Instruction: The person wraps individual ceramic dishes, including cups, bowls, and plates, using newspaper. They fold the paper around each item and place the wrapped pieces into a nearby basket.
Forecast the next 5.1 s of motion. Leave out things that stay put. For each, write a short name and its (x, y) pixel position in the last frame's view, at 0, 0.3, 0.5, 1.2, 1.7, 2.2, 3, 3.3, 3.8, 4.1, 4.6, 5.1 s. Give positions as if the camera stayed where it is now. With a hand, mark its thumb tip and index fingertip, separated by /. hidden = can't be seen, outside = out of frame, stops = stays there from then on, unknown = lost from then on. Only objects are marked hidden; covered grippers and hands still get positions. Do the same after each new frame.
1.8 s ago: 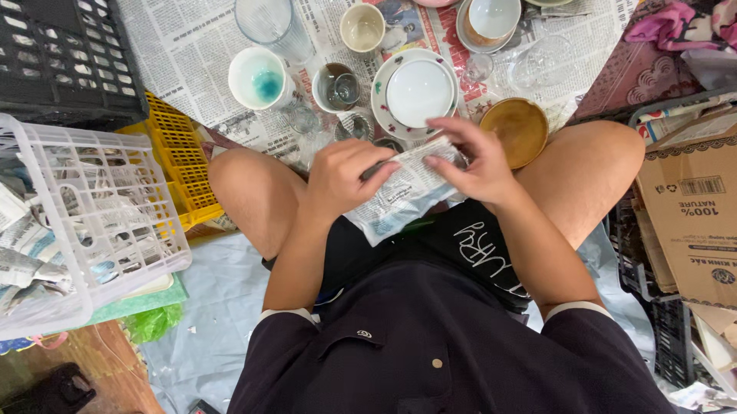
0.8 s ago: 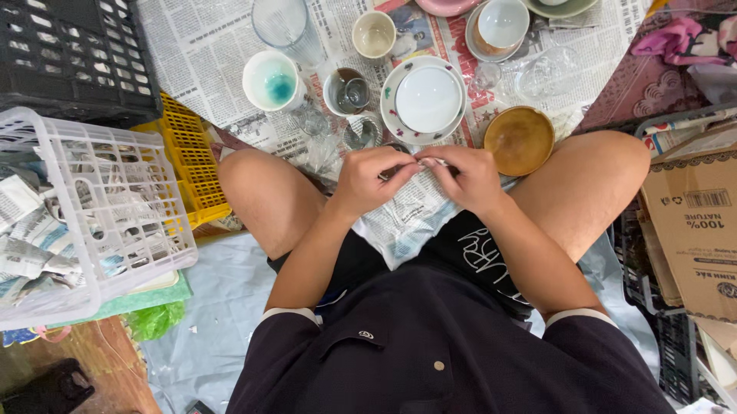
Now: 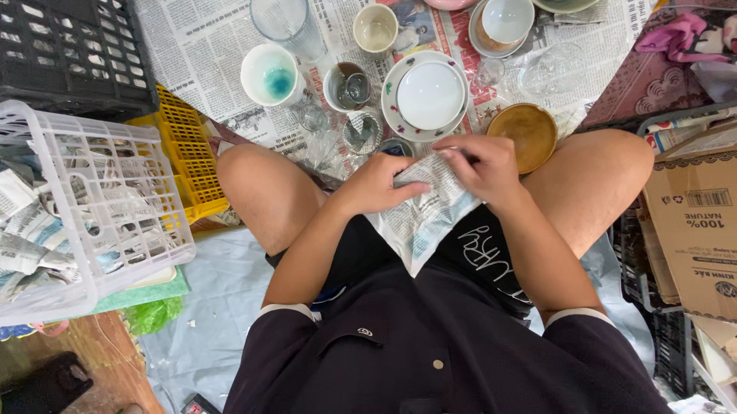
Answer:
newspaper piece with red headline and photo: (424, 210) (420, 181) (428, 182) (416, 158) (427, 165) (419, 138) (419, 172) (419, 138) (420, 140) (420, 136) (420, 156) (419, 164)
left hand: (427, 192)/(427, 172) (413, 167)/(414, 153) (408, 163)/(407, 149) (389, 138)/(388, 120) (374, 144)/(386, 146) (371, 122)/(374, 98) (403, 152)/(402, 138) (415, 150)/(415, 132) (400, 139)/(406, 132) (402, 145)/(404, 126) (399, 153)/(402, 137) (375, 152)/(397, 154)
right hand: (445, 150)/(441, 144) (450, 148)/(460, 127) (461, 131)/(474, 114) (443, 137)/(446, 123) (460, 137)/(453, 135) (482, 133)/(456, 129) (437, 150)/(437, 141) (448, 132)/(453, 136) (448, 138)/(448, 132) (448, 135)/(448, 130) (458, 138)/(449, 133) (466, 154)/(446, 153)

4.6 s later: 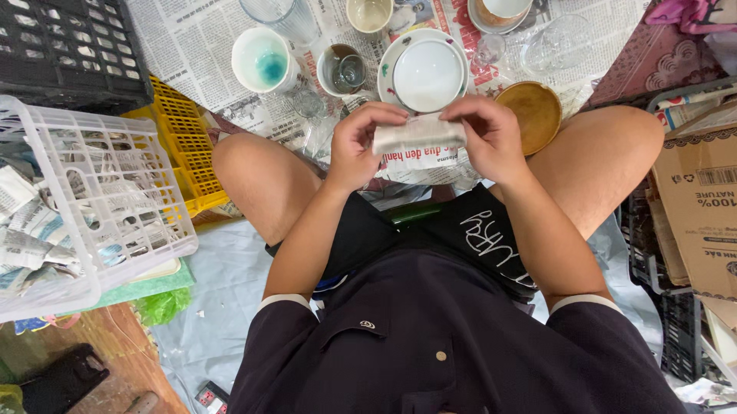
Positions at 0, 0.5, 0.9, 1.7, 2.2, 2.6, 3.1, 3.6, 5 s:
newspaper piece with red headline and photo: (419, 143) (418, 151) (412, 152) (416, 163) (413, 155) (420, 136) (422, 140) (417, 141) (415, 139)
left hand: (397, 139)/(400, 123) (373, 139)/(395, 141) (407, 147)/(406, 135) (408, 152)/(409, 140) (402, 145)/(401, 133) (403, 135)/(402, 128) (393, 138)/(406, 123) (387, 141)/(403, 133) (404, 135)/(409, 122)
right hand: (458, 123)/(449, 118) (466, 138)/(446, 139) (423, 155)/(426, 118) (434, 148)/(440, 134) (436, 136)/(437, 125) (434, 136)/(433, 122) (436, 134)/(428, 123) (456, 140)/(427, 142) (429, 139)/(417, 126)

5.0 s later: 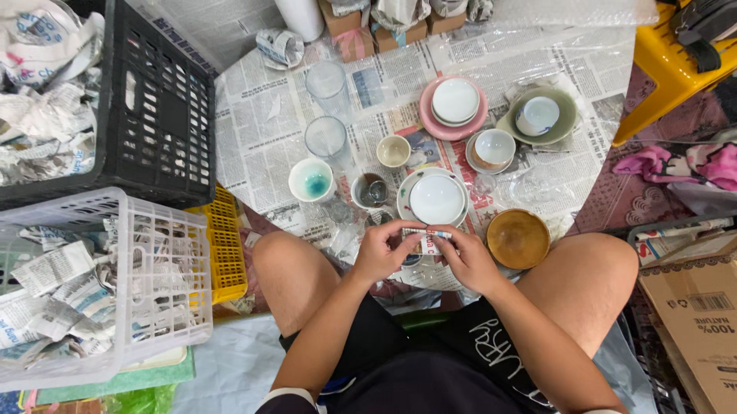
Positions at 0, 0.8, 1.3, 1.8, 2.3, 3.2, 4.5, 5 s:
newspaper piece with red headline and photo: (426, 239) (422, 237) (420, 249) (215, 289) outside hidden hidden hidden
newspaper piece with blue headline: (280, 48) (280, 48) (280, 48) (280, 48) (280, 48) (300, 47) (393, 279) (420, 281)
left hand: (417, 237)/(420, 227) (415, 232)/(423, 222) (413, 238)/(417, 232) (213, 290)/(207, 285) (69, 293)/(40, 281) (279, 50)/(286, 11) (380, 302)/(396, 260) (380, 279)/(398, 242)
right hand: (436, 241)/(427, 231) (434, 235)/(425, 228) (433, 240)/(426, 236) (367, 294)/(349, 268) (323, 326)/(301, 312) (401, 243)/(405, 211) (398, 327)/(396, 289) (435, 286)/(452, 281)

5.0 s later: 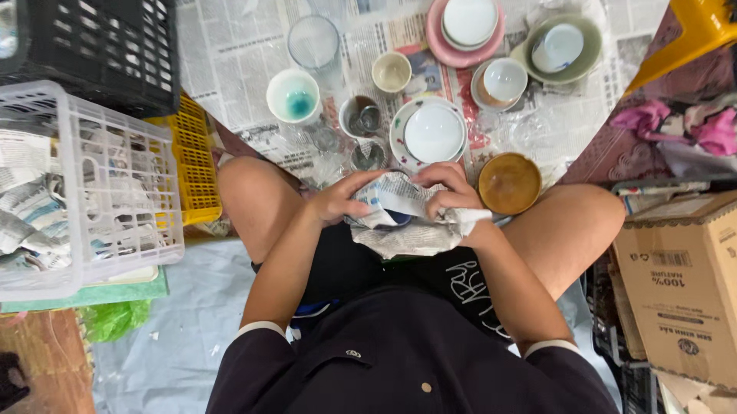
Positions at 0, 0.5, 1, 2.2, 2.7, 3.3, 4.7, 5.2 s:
newspaper piece with blue headline: (405, 215) (422, 236) (425, 232) (392, 195) (401, 228) (408, 211) (392, 194) (387, 203)
blue ceramic cup: (397, 217) (409, 226) (415, 218) (442, 225) (470, 40) (436, 58) (437, 75) (437, 75)
left hand: (366, 210)/(387, 174) (393, 213)/(411, 186) (389, 235)/(410, 173) (368, 168)/(375, 158) (373, 186)/(385, 175) (386, 187)/(399, 179) (372, 178)/(379, 163) (375, 190)/(391, 177)
right hand: (422, 220)/(440, 216) (444, 230)/(433, 216) (429, 224)/(438, 207) (482, 247)/(483, 235) (476, 64)/(489, 59) (434, 72)/(438, 61) (446, 158)/(429, 101) (384, 242)/(414, 165)

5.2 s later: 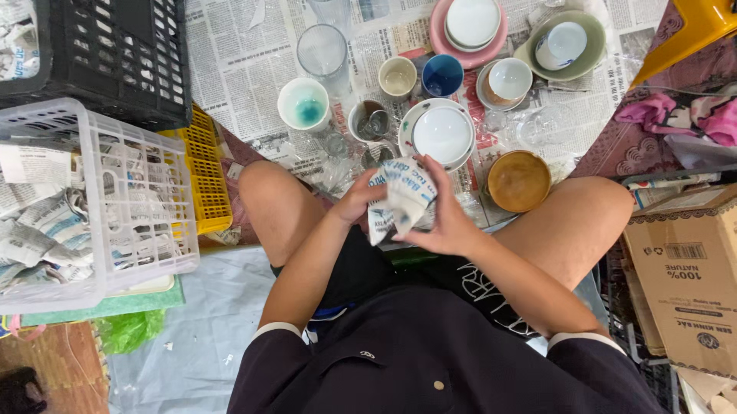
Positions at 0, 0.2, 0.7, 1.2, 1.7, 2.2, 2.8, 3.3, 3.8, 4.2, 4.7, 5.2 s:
newspaper piece with blue headline: (400, 200) (416, 175) (419, 170) (419, 159) (423, 173) (403, 186) (370, 177) (367, 171) (394, 148) (393, 145) (398, 148) (419, 164)
left hand: (387, 188)/(402, 174) (382, 218)/(398, 165) (408, 185)/(400, 180) (396, 162)/(399, 154) (381, 157)/(382, 149) (373, 165)/(366, 142) (346, 165)/(346, 153) (350, 148)/(351, 143) (370, 153)/(368, 149) (375, 157)/(375, 152) (377, 159)/(363, 169) (388, 169)/(379, 173)
right hand: (400, 238)/(429, 160) (402, 210)/(440, 148) (416, 206)/(462, 135) (444, 172)/(462, 128) (493, 138)/(488, 134) (453, 172)/(453, 147) (427, 197)/(427, 167) (461, 180)/(463, 146) (462, 178)/(522, 156) (474, 171)/(478, 160) (454, 176)/(479, 163) (505, 148)/(499, 134)

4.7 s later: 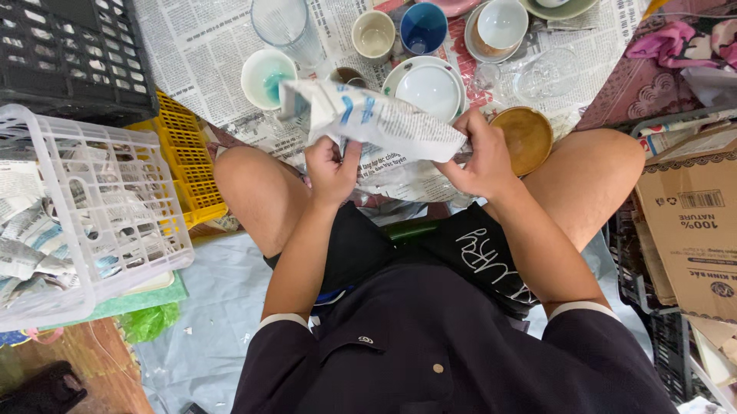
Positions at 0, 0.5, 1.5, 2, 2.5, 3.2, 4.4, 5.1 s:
newspaper piece with blue headline: (374, 127) (396, 143) (432, 124) (434, 115) (457, 117) (392, 147) (405, 155) (424, 155)
left hand: (356, 140)/(343, 152) (367, 150)/(359, 155) (386, 192)/(405, 162) (404, 174)/(403, 164) (387, 174)/(371, 177) (342, 130)/(339, 120) (307, 148)/(349, 113) (344, 152)/(371, 141)
right hand: (435, 154)/(462, 136) (486, 118)/(478, 103) (502, 101)/(491, 88) (508, 107)/(501, 91) (534, 88)/(524, 74) (458, 116)/(456, 106) (502, 129)/(488, 133) (506, 132)/(498, 139)

